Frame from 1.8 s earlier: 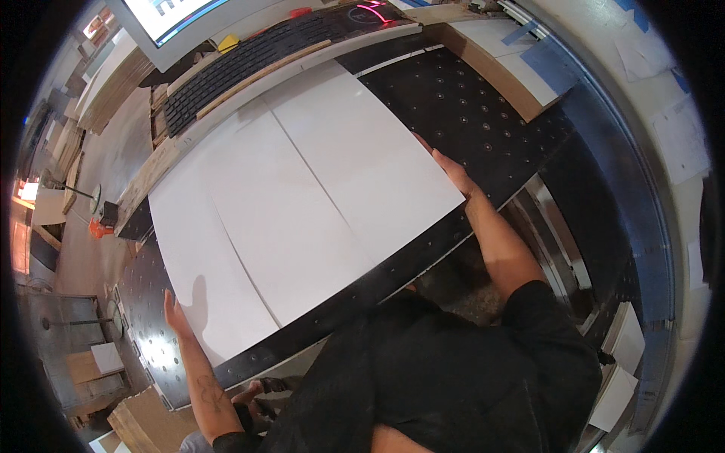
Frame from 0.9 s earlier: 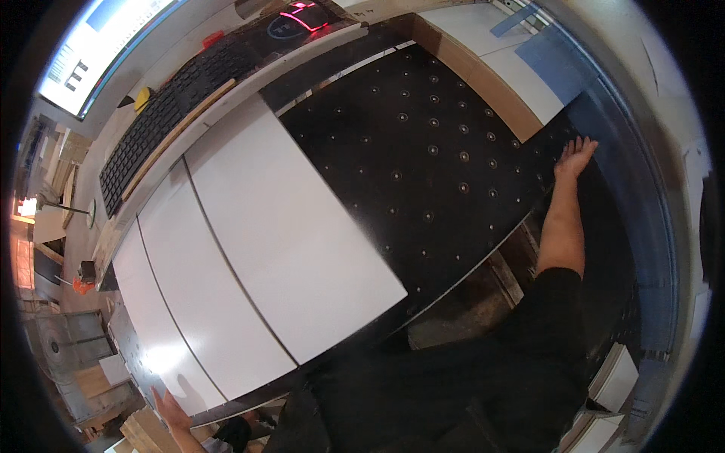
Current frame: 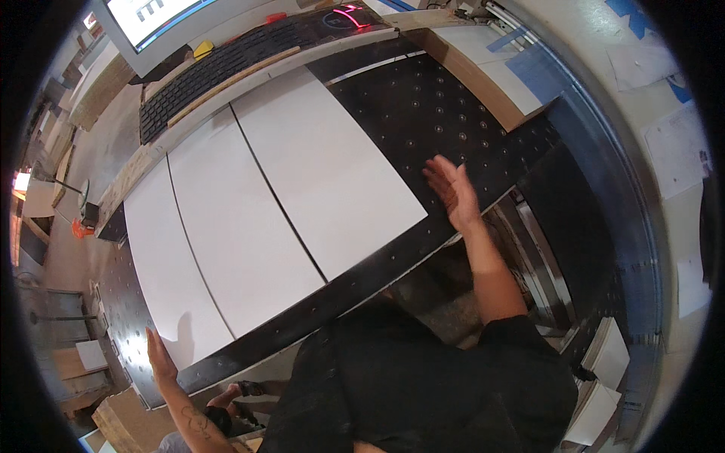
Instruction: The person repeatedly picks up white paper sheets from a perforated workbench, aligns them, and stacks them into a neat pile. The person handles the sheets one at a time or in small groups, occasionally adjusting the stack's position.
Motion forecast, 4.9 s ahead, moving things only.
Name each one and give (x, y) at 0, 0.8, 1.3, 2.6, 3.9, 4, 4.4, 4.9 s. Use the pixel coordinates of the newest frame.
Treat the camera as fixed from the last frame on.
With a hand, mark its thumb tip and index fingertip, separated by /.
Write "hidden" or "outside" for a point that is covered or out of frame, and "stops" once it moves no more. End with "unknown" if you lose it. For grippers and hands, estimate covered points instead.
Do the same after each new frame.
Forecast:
stack of white laminated boards: (168, 263) (170, 270) (163, 280) stops
stack of white laminated boards: (240, 221) (239, 230) (229, 237) stops
left hand: (158, 337)/(153, 325) (143, 322)/(164, 308) (154, 364)/(167, 346) (183, 376)/(178, 373) (313, 361)/(311, 362) (312, 359)/(312, 361) (337, 354)/(336, 357) (328, 349)/(330, 356)
right hand: (463, 166)/(440, 158) (427, 191)/(409, 174) (466, 189)/(442, 172) (465, 191)/(437, 177) (440, 242)/(456, 208) stops

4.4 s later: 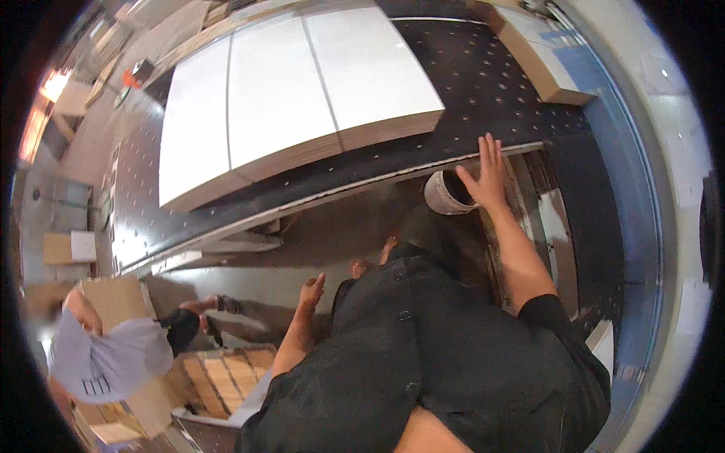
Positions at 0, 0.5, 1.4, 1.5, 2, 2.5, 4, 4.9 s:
stack of white laminated boards: (557, 70) (557, 70) (557, 70) (557, 70) (557, 70) (557, 70) (554, 72) (526, 72)
left hand: (325, 275)/(323, 281) (318, 265)/(318, 275) (378, 238)/(363, 246) (382, 237)/(367, 243) (391, 240)/(384, 247) (438, 203)/(430, 199) (484, 94)/(467, 97) (477, 69)/(467, 77)
right hand: (461, 168)/(483, 138) (465, 165)/(482, 137) (475, 151)/(482, 126) (475, 152)/(483, 127) (477, 153)/(487, 127) (482, 153)/(488, 129) (569, 79)/(575, 102) (574, 100)/(573, 100)

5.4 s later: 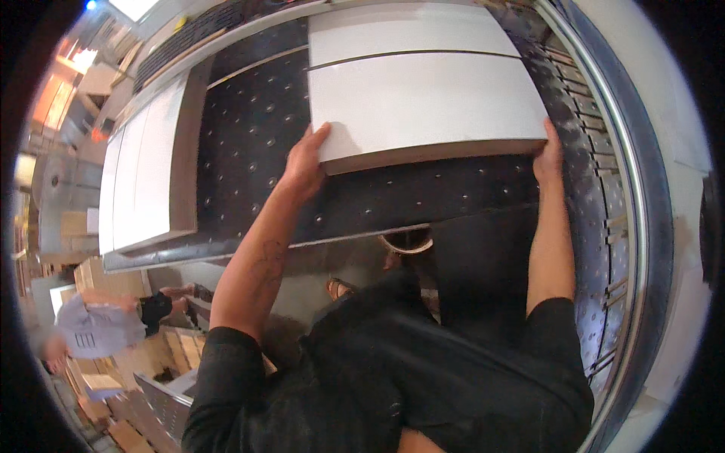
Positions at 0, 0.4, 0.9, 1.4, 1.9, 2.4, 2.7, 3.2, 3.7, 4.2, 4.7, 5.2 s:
stack of white laminated boards: (428, 108) (347, 195) (278, 253) (240, 308) (200, 390) (196, 396) (189, 408) (183, 409) (166, 404) (150, 399) (136, 393) (136, 393)
stack of white laminated boards: (408, 32) (408, 32) (408, 32) (408, 32) (408, 32) (408, 32) (408, 32) (408, 32) (408, 32) (413, 47) (382, 78) (304, 202)
left hand: (325, 124)/(333, 126) (275, 245)/(275, 233) (242, 319)/(262, 305) (220, 367)/(235, 349) (201, 442)/(206, 430) outside (196, 448)/(214, 452) (192, 441)/(196, 436) (187, 320)/(181, 299) (312, 53)/(321, 60) (300, 116)/(298, 110) (235, 291)/(267, 302)
right hand: (548, 120)/(538, 116) (521, 166)/(509, 159) (431, 143)/(416, 145) (309, 167)/(304, 185) (182, 321)/(193, 326) (159, 361)/(173, 358) (155, 375)/(168, 370) (164, 377)/(178, 378) (287, 162)/(288, 165) (531, 55)/(519, 58) (517, 71)/(507, 73) (428, 108)/(420, 104)

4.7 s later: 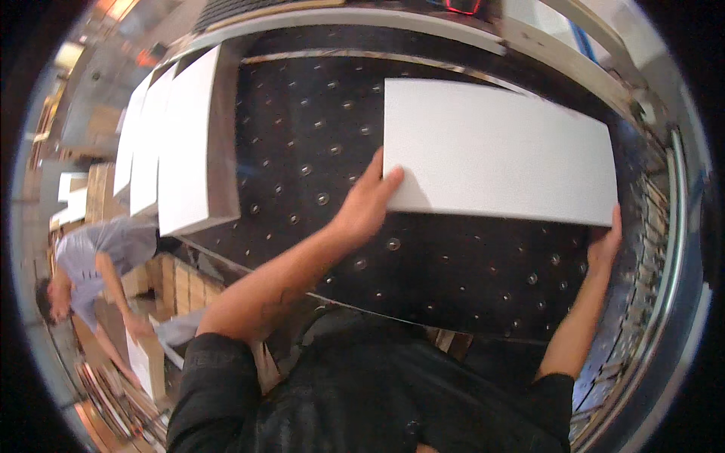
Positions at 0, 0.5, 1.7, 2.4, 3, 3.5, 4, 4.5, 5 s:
stack of white laminated boards: (151, 136) (151, 136) (151, 136) (151, 136) (151, 136) (151, 136) (151, 147) (165, 163) (263, 217)
stack of white laminated boards: (195, 142) (195, 142) (195, 142) (195, 142) (195, 142) (195, 142) (195, 141) (215, 165) (373, 258)
stack of white laminated boards: (501, 153) (351, 271) (175, 357) (163, 365) (145, 358) (125, 349) (125, 349) hidden hidden
left hand: (398, 171)/(395, 149) (259, 315)/(285, 321) (154, 368)/(171, 363) (164, 415)/(171, 413) (153, 380)/(160, 375) (125, 377)/(128, 379) (137, 169)/(151, 164) (150, 197)/(165, 194) (218, 233)/(235, 226)
right hand: (619, 207)/(608, 195) (532, 226)/(522, 203) (214, 295)/(216, 292) (152, 321)/(160, 322) (142, 331)/(161, 327) (152, 273)/(158, 255) (207, 156)/(231, 134) (213, 196)/(242, 161) (406, 335)/(434, 290)

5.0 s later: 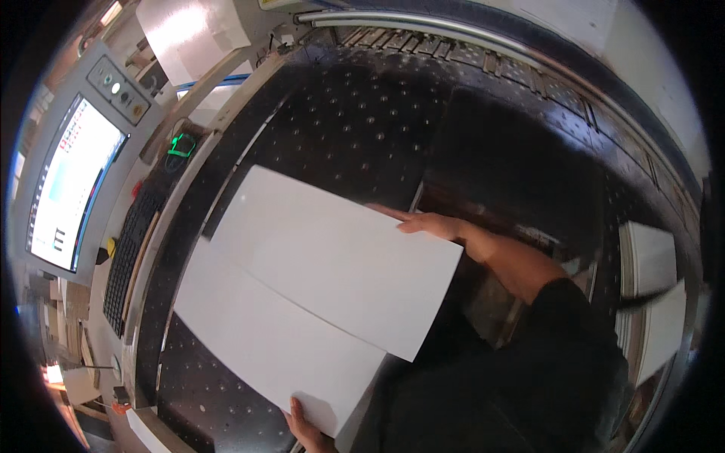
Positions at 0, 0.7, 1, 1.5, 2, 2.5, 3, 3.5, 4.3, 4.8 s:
stack of white laminated boards: (278, 340) (336, 108) (325, 87) (314, 68) (327, 55) (326, 58) (329, 56) (326, 56) (333, 51) (333, 51)
stack of white laminated boards: (338, 258) (415, 117) (396, 106) (371, 85) (384, 69) (391, 67) (388, 59) stops
left hand: (286, 399)/(291, 388) (299, 138)/(304, 147) (253, 121)/(263, 126) (277, 101)/(271, 113) (314, 61)/(301, 74) (322, 58)/(306, 70) (366, 51)/(335, 67) (371, 55)/(338, 68) (141, 99)/(113, 102) (153, 74)/(130, 81)
right hand: (395, 227)/(369, 210) (458, 139)/(456, 119) (436, 109)/(439, 102) (397, 78)/(413, 76) (421, 45)/(419, 42) (428, 49)/(419, 52) (428, 45)/(423, 51) (422, 51)/(432, 50) (417, 50)/(428, 49) (416, 52)/(429, 46)

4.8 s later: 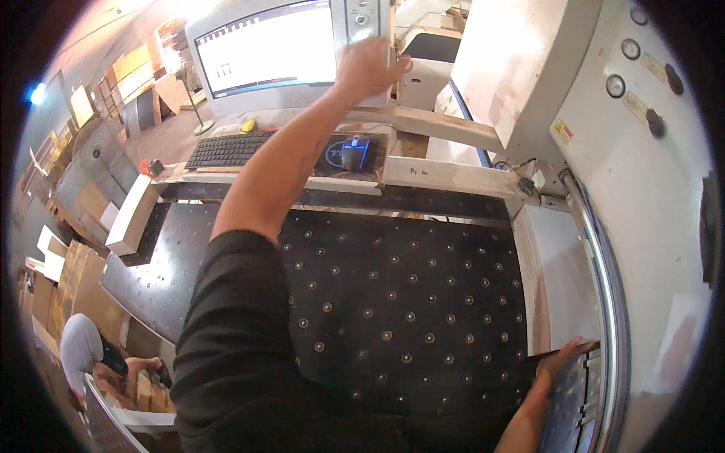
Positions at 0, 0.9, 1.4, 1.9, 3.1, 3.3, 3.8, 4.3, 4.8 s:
stack of white laminated boards: (133, 215) (133, 215) (133, 215) (132, 211) (213, 242) (236, 227) (245, 222) (241, 239) hidden
left hand: (406, 68)/(386, 45) (158, 288)/(161, 283) (111, 244)/(114, 249) (116, 247)/(123, 248) (162, 254)/(168, 246) (180, 237)/(185, 231) (190, 224)/(192, 218) (190, 276)/(205, 260) outside
right hand: (580, 337)/(596, 339) (531, 362)/(536, 360) (164, 250)/(171, 244) (134, 232)/(146, 222) (283, 269)/(304, 255) (312, 246)/(326, 237) (326, 236)/(336, 228) (287, 445)/(332, 442) unknown

